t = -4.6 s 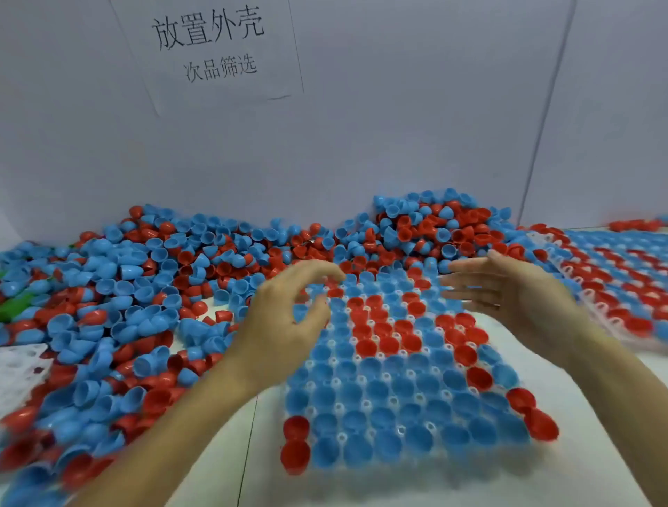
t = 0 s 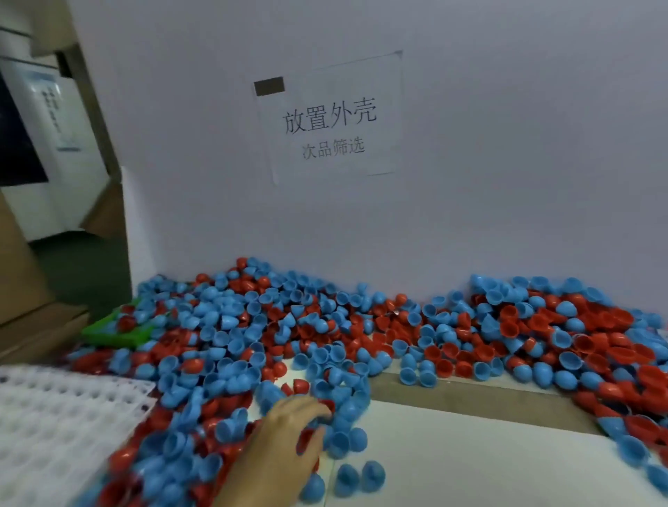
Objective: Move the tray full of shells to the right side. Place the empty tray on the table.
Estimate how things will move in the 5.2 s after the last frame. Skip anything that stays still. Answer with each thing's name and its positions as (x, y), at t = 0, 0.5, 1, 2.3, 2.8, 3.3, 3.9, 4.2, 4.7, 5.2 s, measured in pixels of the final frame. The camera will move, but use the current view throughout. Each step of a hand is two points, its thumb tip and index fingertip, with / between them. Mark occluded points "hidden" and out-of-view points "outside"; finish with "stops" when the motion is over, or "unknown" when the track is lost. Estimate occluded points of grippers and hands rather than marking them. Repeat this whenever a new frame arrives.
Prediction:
white perforated plastic tray: (57, 434) (57, 434) outside (60, 422) (352, 416) hidden hidden hidden hidden (466, 418)

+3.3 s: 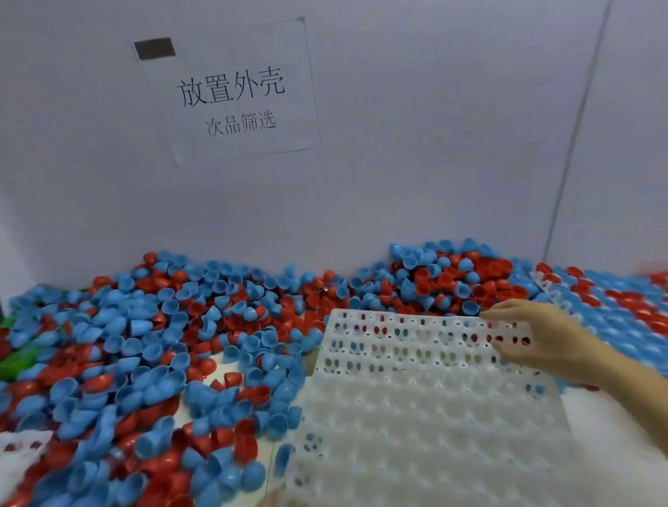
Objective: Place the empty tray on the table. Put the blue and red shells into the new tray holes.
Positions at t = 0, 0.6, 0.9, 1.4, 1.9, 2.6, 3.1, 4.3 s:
large handful of blue and red shells: hidden hidden hidden hidden hidden hidden (365, 296) (274, 309)

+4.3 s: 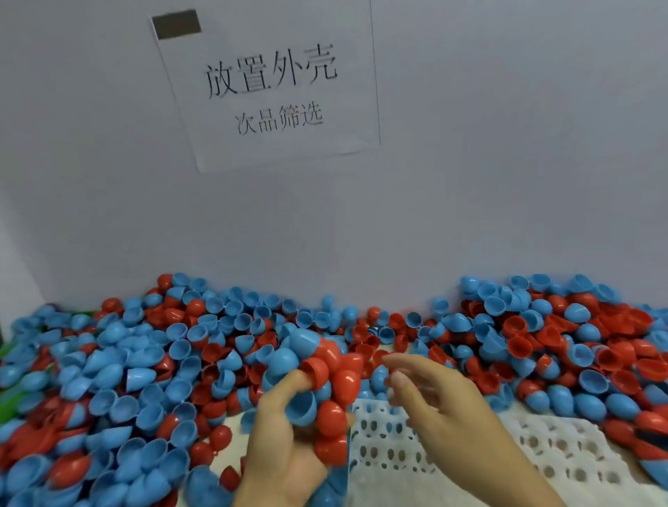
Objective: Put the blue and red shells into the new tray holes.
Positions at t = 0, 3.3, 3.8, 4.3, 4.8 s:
white perforated plastic tray: (501, 476) (501, 476) (501, 476) (501, 476) outside
large handful of blue and red shells: (316, 389) hidden hidden (293, 446) (283, 449)
pair of red shells: hidden hidden (369, 423) (371, 419) (459, 467)

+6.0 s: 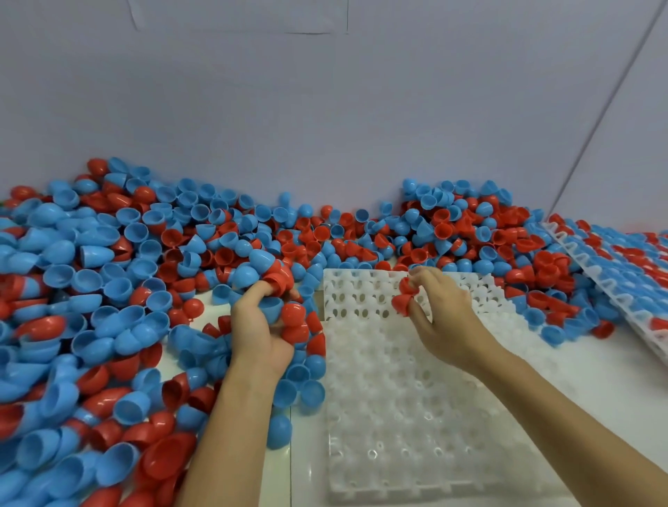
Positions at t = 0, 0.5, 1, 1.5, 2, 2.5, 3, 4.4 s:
white perforated plastic tray: (438, 371) (432, 342) stops
large handful of blue and red shells: (273, 296) (273, 295) (273, 294) (270, 294) (271, 295) (271, 293) (272, 292) (264, 286)
pair of red shells: (405, 296) (366, 389) (369, 428) (364, 389) (332, 269) (337, 274) stops
left hand: (284, 278)/(287, 280) (285, 278)/(286, 279) (283, 278)/(287, 275) (285, 277)/(286, 274) (288, 279)/(287, 281) (289, 280)/(289, 283) (289, 278)/(289, 280) (278, 279)/(281, 262)
right hand: (402, 299)/(404, 298) (362, 377)/(345, 380) (373, 406)/(340, 415) (361, 384)/(340, 382) (338, 261)/(342, 269) (347, 263)/(344, 265) (336, 254)/(328, 246) (295, 297)/(300, 307)

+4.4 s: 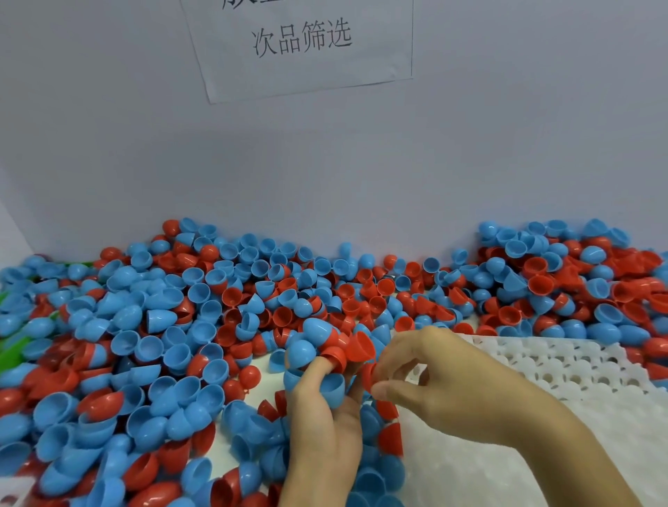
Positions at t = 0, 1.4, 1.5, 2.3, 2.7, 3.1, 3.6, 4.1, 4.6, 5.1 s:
large handful of blue and red shells: (327, 361) (325, 357) (326, 357) (329, 357) (344, 358) (344, 362) (349, 362) (349, 353) stops
pair of red shells: (371, 377) (432, 334) (432, 339) hidden hidden hidden hidden hidden hidden hidden
left hand: (344, 355)/(345, 329) (349, 355)/(347, 330) (348, 357)/(348, 331) (354, 358)/(337, 322) (389, 356)/(357, 314) (366, 346)/(345, 313) (389, 351)/(370, 316) (349, 343)/(360, 318) (336, 334)/(340, 317) (352, 339)/(352, 313)
right hand: (365, 381)/(372, 397) (441, 326)/(445, 341) (438, 332)/(441, 343) (336, 365)/(341, 342) (364, 347)/(362, 349) (354, 337)/(346, 316) (354, 328)/(354, 308) (357, 341)/(351, 281) (361, 322)/(345, 320) (361, 333)/(356, 331)

